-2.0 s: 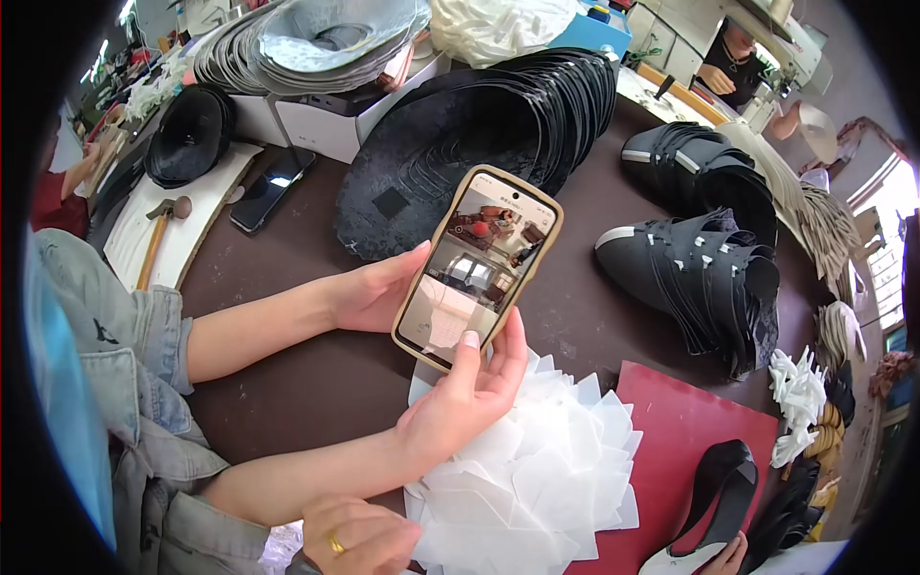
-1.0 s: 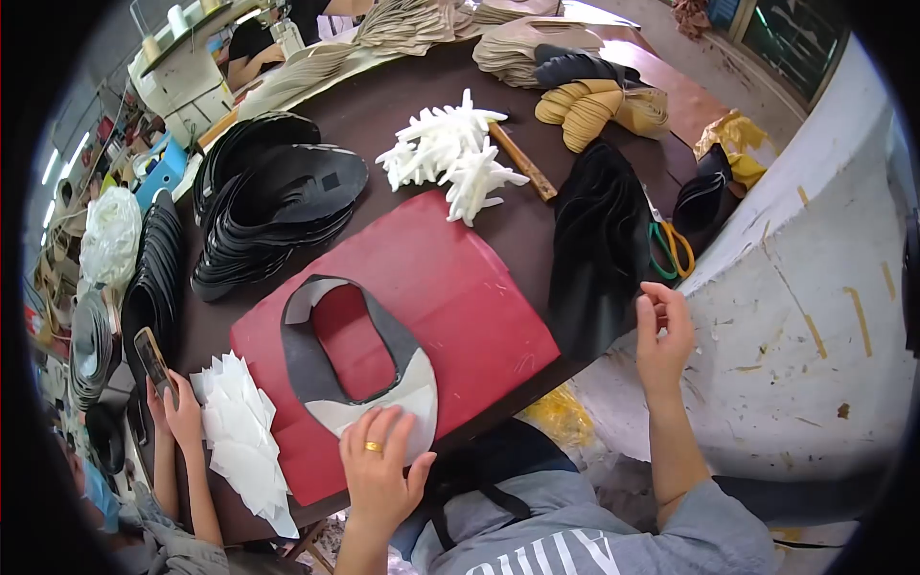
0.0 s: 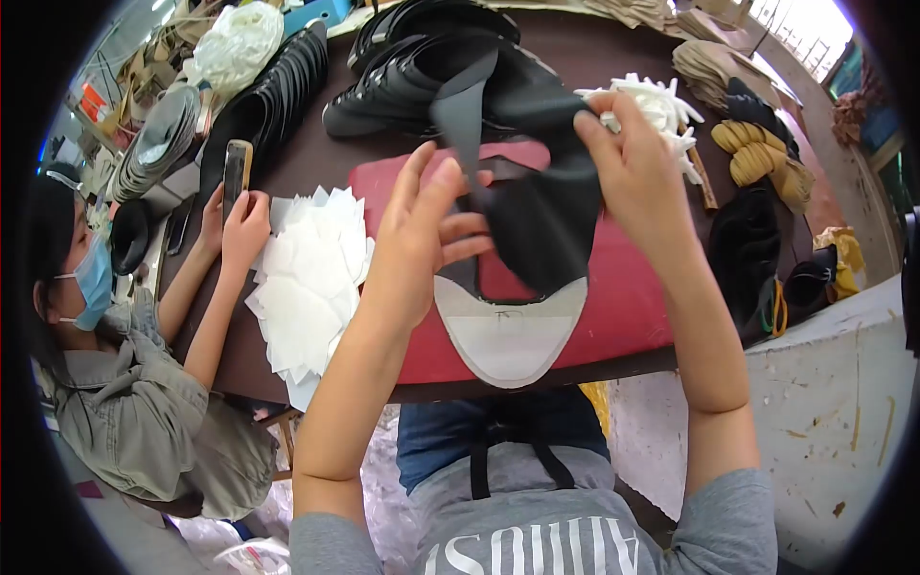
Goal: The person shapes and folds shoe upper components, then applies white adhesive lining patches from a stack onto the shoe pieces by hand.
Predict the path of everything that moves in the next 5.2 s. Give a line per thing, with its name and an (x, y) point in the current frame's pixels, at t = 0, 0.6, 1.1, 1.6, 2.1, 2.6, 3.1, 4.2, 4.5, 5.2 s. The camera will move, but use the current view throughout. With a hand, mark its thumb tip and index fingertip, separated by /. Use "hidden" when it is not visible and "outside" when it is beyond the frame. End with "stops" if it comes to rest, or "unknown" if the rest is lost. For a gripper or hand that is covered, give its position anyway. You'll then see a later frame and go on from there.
black shoe upper with pale toe backing: (510, 309) (510, 309) (510, 309) (510, 309) (510, 309) (510, 309) (510, 309) (510, 309) (510, 309) (447, 232)
black shoe lining piece: (529, 172) (537, 192) (513, 139) (516, 189) (503, 224) (516, 284) (518, 287) (524, 278) (518, 273) (501, 279)
left hand: (465, 184)/(464, 163) (475, 188)/(480, 178) (460, 182)/(471, 204) (435, 188)/(452, 216) (442, 236)/(444, 256) (458, 317)/(438, 299) (459, 319)/(438, 301) (538, 373)/(547, 326) (556, 364)/(563, 313) (550, 326)/(549, 284)
right hand: (586, 135)/(584, 127) (580, 162)/(582, 150) (558, 123)/(573, 114) (584, 153)/(591, 161) (567, 226)/(560, 218) (560, 309)/(563, 279) (561, 312)/(566, 284) (584, 268)/(586, 250) (578, 259)/(577, 243) (554, 224)/(538, 209)

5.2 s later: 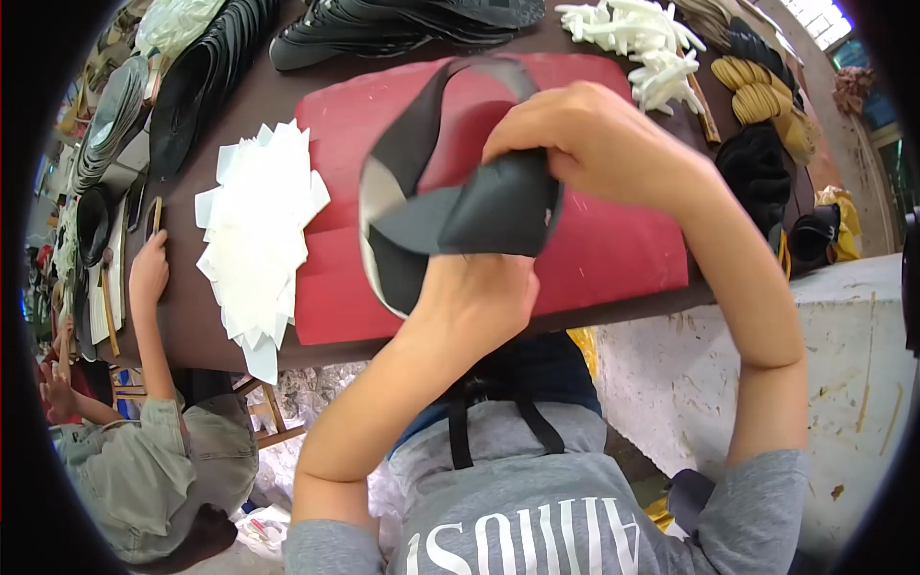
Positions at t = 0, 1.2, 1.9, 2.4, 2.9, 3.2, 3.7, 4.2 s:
black shoe upper with pale toe backing: (402, 161) (484, 178) (521, 147) (501, 146) (581, 75) (523, 98) (592, 122) (463, 212)
black shoe lining piece: (474, 216) (459, 239) (568, 110) (546, 109) (619, 83) (593, 112) (602, 156) (487, 236)
left hand: (536, 272)/(535, 221) (564, 196)/(555, 171) (590, 192)/(570, 160) (597, 176)/(586, 149) (556, 147)/(547, 151) (546, 175)/(538, 176) (563, 171)/(556, 165) (383, 244)/(381, 231)
right hand: (540, 147)/(519, 127) (621, 141)/(609, 126) (634, 129)/(614, 105) (632, 125)/(622, 104) (602, 127)/(629, 145) (594, 146)/(618, 162) (609, 151)/(633, 166) (570, 245)/(560, 201)

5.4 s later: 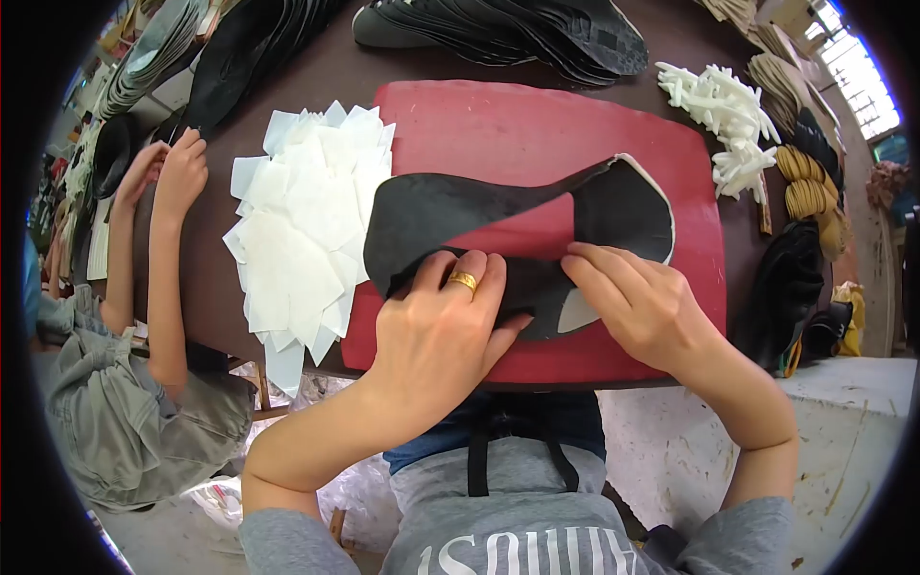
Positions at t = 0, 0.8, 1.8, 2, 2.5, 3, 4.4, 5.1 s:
black shoe upper with pale toe backing: (482, 208) (482, 227) (519, 196) (573, 196) (538, 227) (677, 147) (598, 196) (557, 183)
black shoe lining piece: (553, 252) (566, 248) (569, 229) (618, 209) (542, 209) (710, 143) (613, 193) (560, 213)
left hand: (491, 313)/(494, 259) (414, 345)/(427, 297) (475, 325)/(499, 298) (480, 316)/(496, 295) (510, 170)/(533, 155) (559, 169)/(605, 142) (517, 361)/(534, 330) (584, 335)/(596, 300)
right hand: (595, 294)/(578, 268) (511, 354)/(511, 272) (637, 240)/(658, 190) (576, 337)/(571, 284) (639, 232)/(615, 204) (646, 332)/(643, 278) (616, 356)/(602, 322) (677, 330)/(709, 296)

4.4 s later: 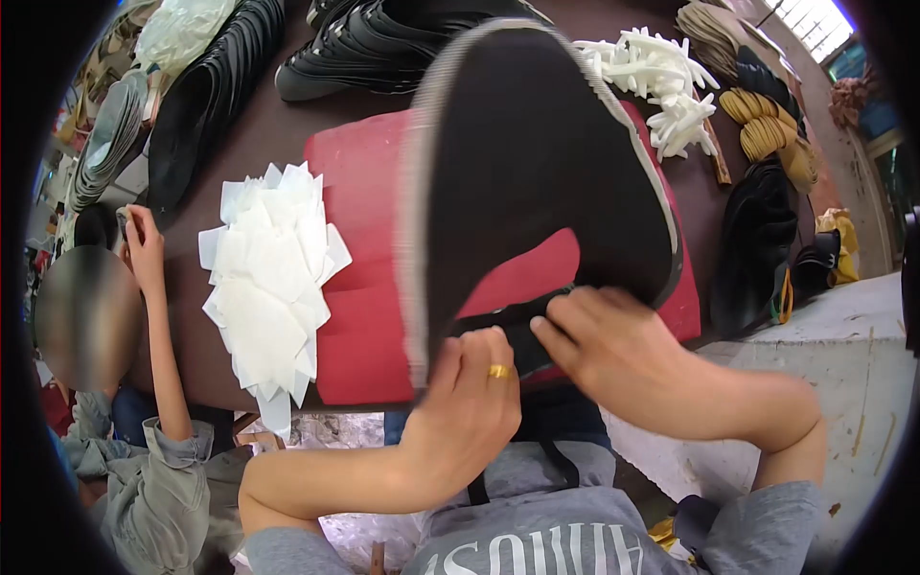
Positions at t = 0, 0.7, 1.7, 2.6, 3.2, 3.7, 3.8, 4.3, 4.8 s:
black shoe upper with pale toe backing: (525, 201) (453, 208) (380, 320) (500, 385) (514, 394) (507, 385) (503, 387) stops
black shoe lining piece: (539, 194) (462, 234) (393, 328) (489, 379) (495, 385) (489, 377) (486, 379) stops
left hand: (479, 372)/(487, 340) (508, 341)/(517, 306) (348, 408)/(338, 358) (383, 296)/(408, 277) (379, 299)/(392, 256) (367, 277)/(376, 256) (368, 276)/(374, 260) (370, 268)/(367, 261) (368, 268)/(364, 254)
right hand: (575, 351)/(553, 321) (597, 321)/(623, 280) (467, 439)/(470, 419) (476, 313)/(446, 285) (438, 263)/(430, 262) (427, 263)/(425, 262) (427, 266)/(426, 264) (425, 261)/(422, 263) (418, 252)/(416, 250)

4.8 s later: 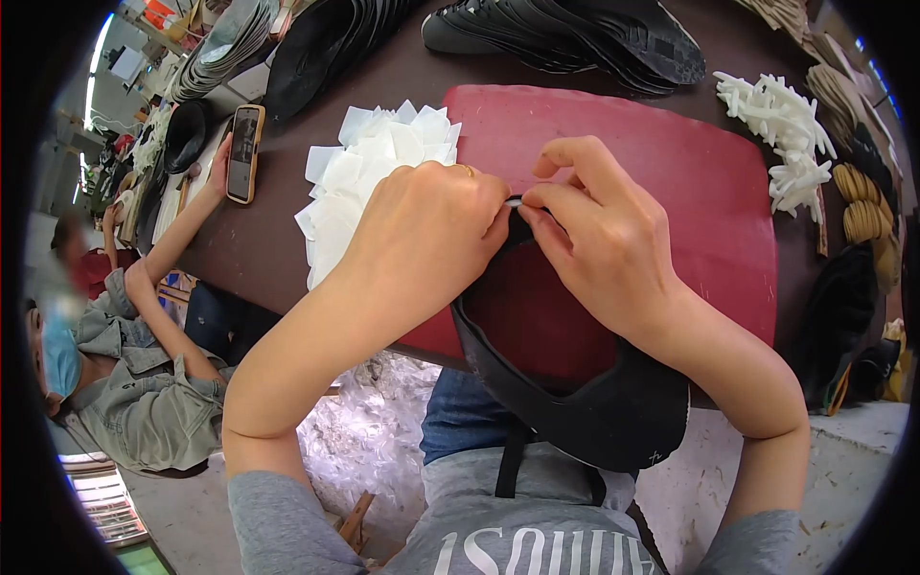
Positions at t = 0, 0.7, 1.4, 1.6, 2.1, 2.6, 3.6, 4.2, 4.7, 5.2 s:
black shoe upper with pale toe backing: (575, 377) (570, 371) (576, 366) (565, 368) (552, 362) (554, 351) (562, 347) (557, 347) (580, 334) (595, 251)
black shoe lining piece: (561, 362) (556, 357) (561, 351) (555, 354) (541, 348) (542, 337) (545, 308) (544, 312) (563, 302) (585, 239)
left hand: (483, 212)/(483, 197) (479, 212)/(479, 197) (473, 230)/(479, 203) (465, 233)/(470, 196) (462, 228)/(467, 192) (463, 203)/(461, 200) (462, 197)/(462, 188) (470, 196)/(461, 193) (497, 213)/(485, 189) (499, 60)/(539, 150)
right hand: (542, 209)/(542, 206) (527, 200)/(529, 197) (540, 205)/(521, 180) (532, 199)/(518, 186) (518, 197)/(510, 186) (512, 190)/(502, 181) (519, 190)/(523, 172) (520, 218)/(531, 186) (553, 186)/(565, 178) (545, 183)/(502, 137)

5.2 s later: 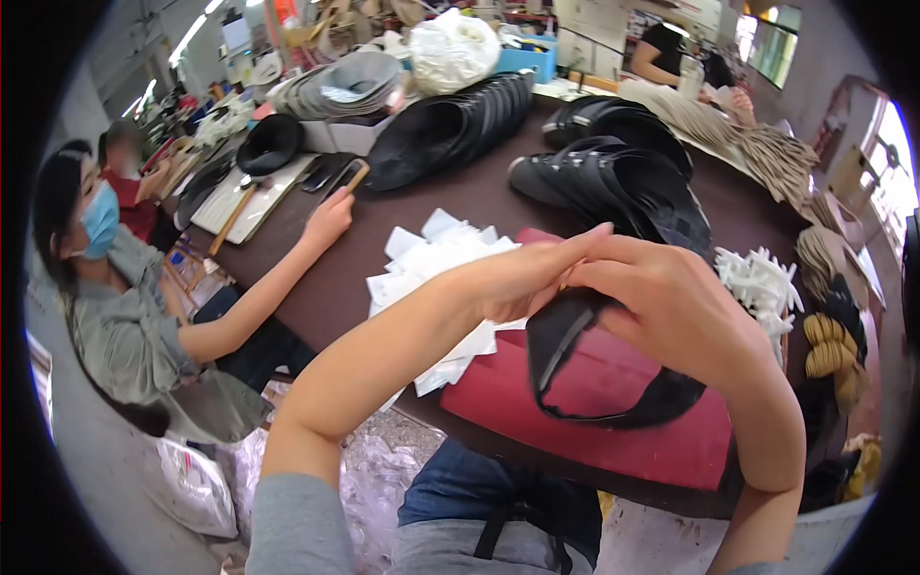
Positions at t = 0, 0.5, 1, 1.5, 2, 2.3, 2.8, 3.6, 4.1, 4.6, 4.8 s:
black shoe upper with pale toe backing: (611, 359) (351, 252) (334, 247) stops
black shoe lining piece: (604, 352) (356, 246) (342, 237) stops
black shoe upper with pale heel strip: (654, 194) (654, 194) (638, 185) (721, 79) (617, 342) (617, 342) (617, 342) (617, 342) (676, 282) (656, 219) (667, 219)
white adhesive patch: hidden hidden hidden hidden (417, 310) (405, 319) (401, 334) (667, 391) (817, 286) (728, 228) (740, 228)
left hand: (588, 231)/(587, 290) (338, 298)/(325, 301) (386, 288)/(391, 248) (615, 204)/(623, 182) (443, 389)/(446, 348) (396, 353)/(395, 321) (393, 315)/(403, 318) (576, 398)/(583, 355) (696, 302)/(700, 248) (686, 269)/(701, 231) (671, 278)/(702, 233)
right hand: (605, 315)/(588, 285) (641, 344)/(640, 333) (649, 214)/(650, 199) (761, 113)/(750, 107) (548, 293)/(533, 283) (440, 333)/(438, 324) (435, 340)/(435, 334) (623, 397)/(622, 378) (772, 319)/(780, 288) (727, 281)/(748, 256) (731, 269)/(756, 249)

